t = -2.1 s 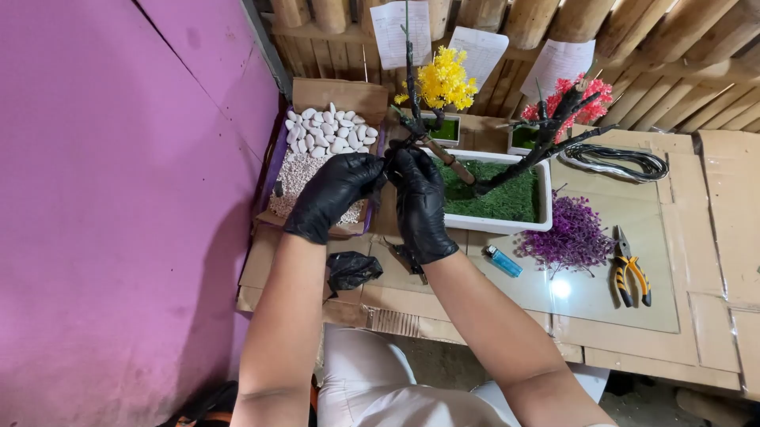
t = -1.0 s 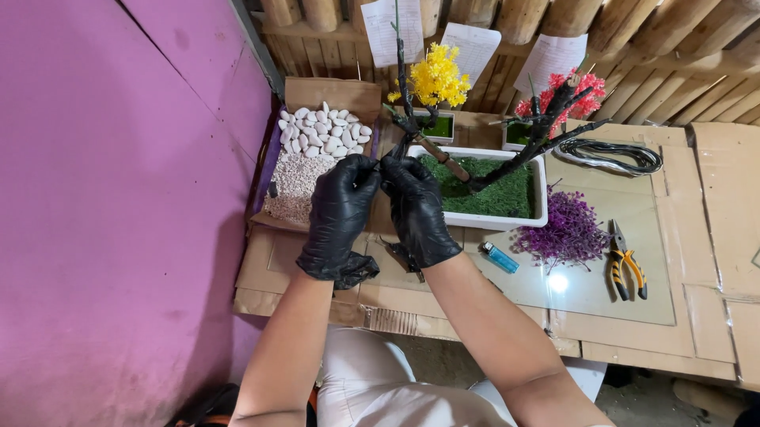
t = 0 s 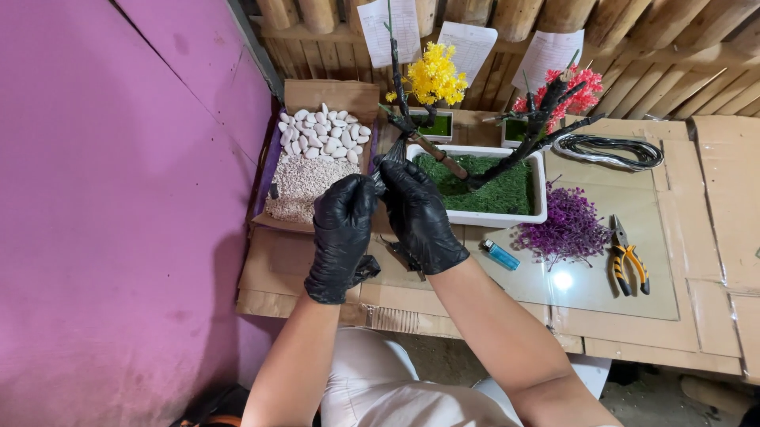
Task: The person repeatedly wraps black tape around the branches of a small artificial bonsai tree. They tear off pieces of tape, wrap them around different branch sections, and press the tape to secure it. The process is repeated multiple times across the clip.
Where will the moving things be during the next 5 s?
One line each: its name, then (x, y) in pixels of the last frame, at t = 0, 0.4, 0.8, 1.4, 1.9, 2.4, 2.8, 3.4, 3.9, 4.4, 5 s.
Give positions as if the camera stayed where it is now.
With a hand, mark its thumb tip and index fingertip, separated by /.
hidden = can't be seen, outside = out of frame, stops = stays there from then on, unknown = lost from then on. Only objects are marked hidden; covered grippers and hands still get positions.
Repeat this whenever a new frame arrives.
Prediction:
black tape strip: (382, 168) (392, 159) (414, 135) (423, 128) (417, 129) (428, 137) (423, 150) (401, 147) (431, 133) (429, 121) (426, 124)
left hand: (375, 183)/(375, 181) (368, 149)/(378, 137) (405, 136)/(405, 122) (413, 132)/(405, 122) (412, 132)/(407, 127) (414, 132)/(409, 124) (405, 133)/(405, 126) (402, 143)/(399, 124) (414, 132)/(407, 123) (415, 134)/(405, 122) (401, 127)/(396, 114)
right hand: (383, 158)/(386, 162) (403, 148)/(402, 150) (440, 142)/(429, 138) (455, 125)/(441, 120) (440, 124)/(427, 123) (463, 144)/(456, 143) (435, 173)/(422, 166) (407, 169)/(393, 160) (471, 139)/(472, 137) (465, 116)/(459, 106) (458, 118)/(463, 112)

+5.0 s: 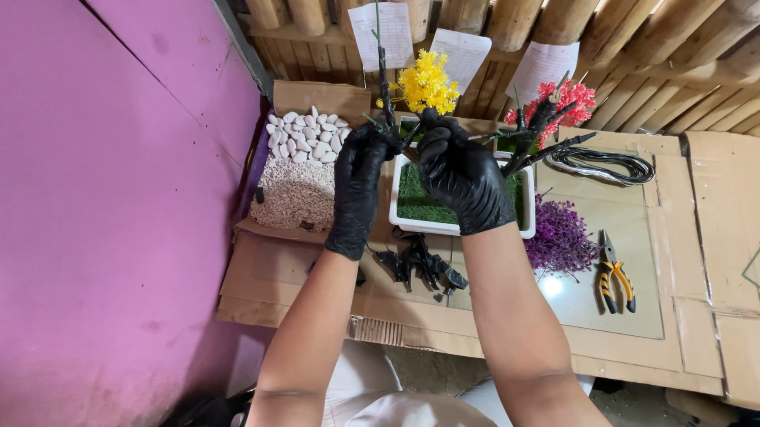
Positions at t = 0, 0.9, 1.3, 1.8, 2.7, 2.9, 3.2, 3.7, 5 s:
black tape strip: (411, 135) (402, 130) (398, 133) (396, 138) (390, 141) (387, 139) (385, 137) (374, 151) (396, 141)
left hand: (385, 138)/(380, 124) (389, 118)/(390, 104) (413, 133)/(411, 127) (400, 149)/(402, 140) (377, 129)/(380, 125) (374, 129)/(378, 127) (377, 132)/(381, 128) (368, 154)/(369, 156) (395, 142)/(393, 130)
right hand: (444, 129)/(449, 123) (429, 129)/(424, 127) (404, 135)/(399, 121) (404, 135)/(401, 129) (389, 156)/(399, 144) (399, 154)/(397, 148) (404, 151)/(404, 147) (416, 183)/(418, 177) (408, 143)/(410, 138)

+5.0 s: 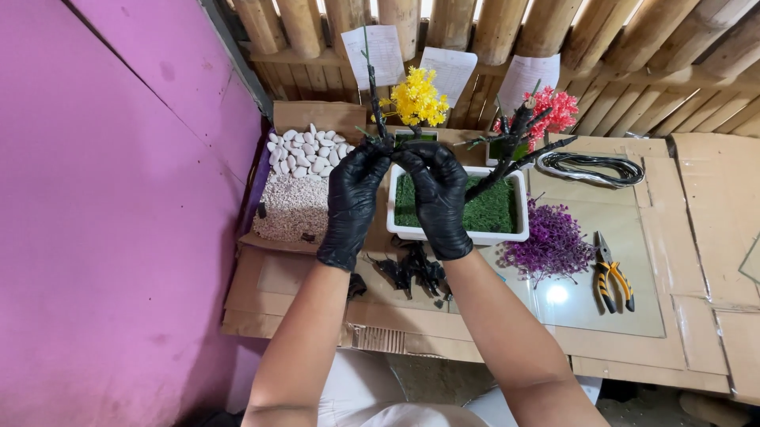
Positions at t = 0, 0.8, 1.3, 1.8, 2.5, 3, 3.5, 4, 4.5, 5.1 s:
right hand: (401, 151)/(403, 147) (392, 140)/(396, 138) (392, 144)/(399, 139) (390, 137)/(393, 130) (395, 132)/(398, 134) (393, 120)/(397, 117) (389, 132)/(392, 133) (390, 142)/(383, 147) (405, 150)/(403, 160) (399, 141)/(394, 143)

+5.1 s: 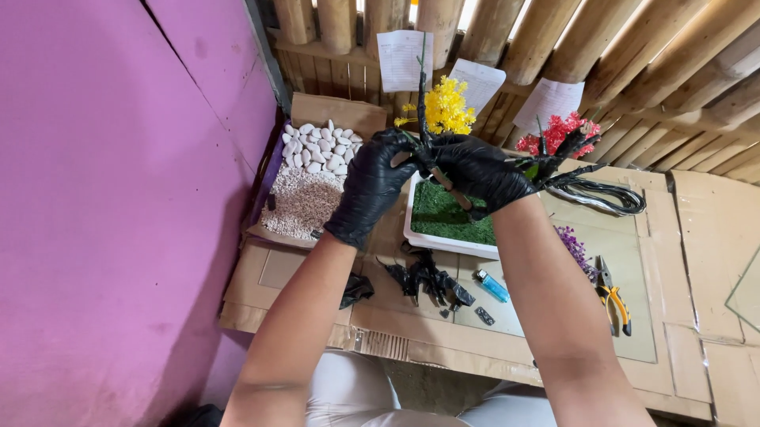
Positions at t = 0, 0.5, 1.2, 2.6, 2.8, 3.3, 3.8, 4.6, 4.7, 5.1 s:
blue lighter: (492, 286) (492, 286) (492, 286) (492, 286) (492, 286) (492, 286) (487, 284) (494, 264) (485, 239) (471, 185)
left hand: (423, 154)/(419, 145) (428, 156)/(425, 152) (432, 157)/(431, 150) stops
right hand: (430, 150)/(423, 150) (427, 145)/(426, 136) (427, 150)/(419, 138) (442, 137)/(448, 135) (444, 149)/(448, 146) (457, 180)/(462, 172) (476, 307)/(485, 282) (479, 277)/(474, 249) (472, 248)/(461, 226) (451, 176)/(456, 174)

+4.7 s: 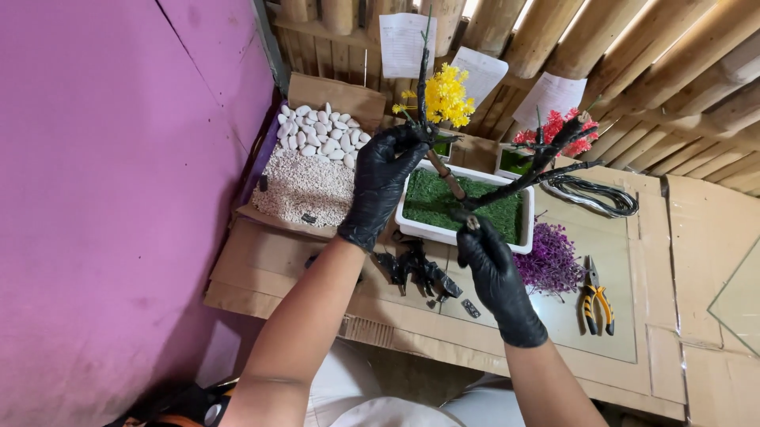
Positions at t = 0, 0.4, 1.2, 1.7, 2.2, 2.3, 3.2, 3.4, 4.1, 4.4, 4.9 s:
blue lighter: (474, 230) (464, 175) (470, 168) (463, 168) (464, 179) (435, 187) (430, 181) (441, 181) (447, 158) (469, 148) (469, 144)
left hand: (430, 145)/(426, 134) (430, 146)/(426, 134) (432, 148)/(427, 138) (431, 145)/(426, 134) (431, 145)/(427, 132) (431, 146)/(427, 132) (432, 143)/(425, 131) (433, 144)/(425, 133) (412, 147)/(410, 133) (395, 215)/(394, 198) (356, 263)/(362, 251)
right hand: (460, 237)/(451, 215) (444, 164)/(450, 163) (453, 156)/(473, 149) (443, 154)/(463, 143) (444, 161)/(479, 109) (431, 177)/(440, 151) (416, 180)/(441, 146) (409, 187)/(432, 147) (424, 166)/(425, 126) (446, 151)/(455, 128) (450, 133)/(448, 131)

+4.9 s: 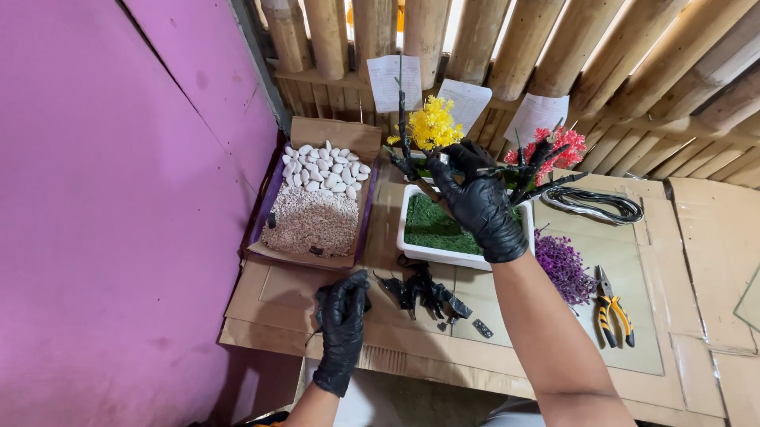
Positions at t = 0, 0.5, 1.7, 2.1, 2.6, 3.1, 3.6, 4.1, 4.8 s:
blue lighter: (452, 167) (445, 162) (455, 208) (474, 299) (486, 302) (501, 311) (500, 311) (499, 311) hidden
left hand: (359, 289)/(364, 276) (357, 294)/(363, 284) (360, 308)/(358, 299) (374, 311)/(374, 310) (402, 195)/(391, 173) (418, 165)/(407, 153) (421, 168)/(412, 164) (413, 166)/(409, 156) (390, 260)/(383, 244)
right hand: (433, 159)/(432, 157) (432, 161)/(438, 155) (437, 203)/(456, 156) (465, 309)/(457, 287) (472, 312)/(482, 293) (506, 325)/(504, 306) (436, 186)/(431, 162) (413, 160)/(412, 156) (461, 307)/(466, 295)

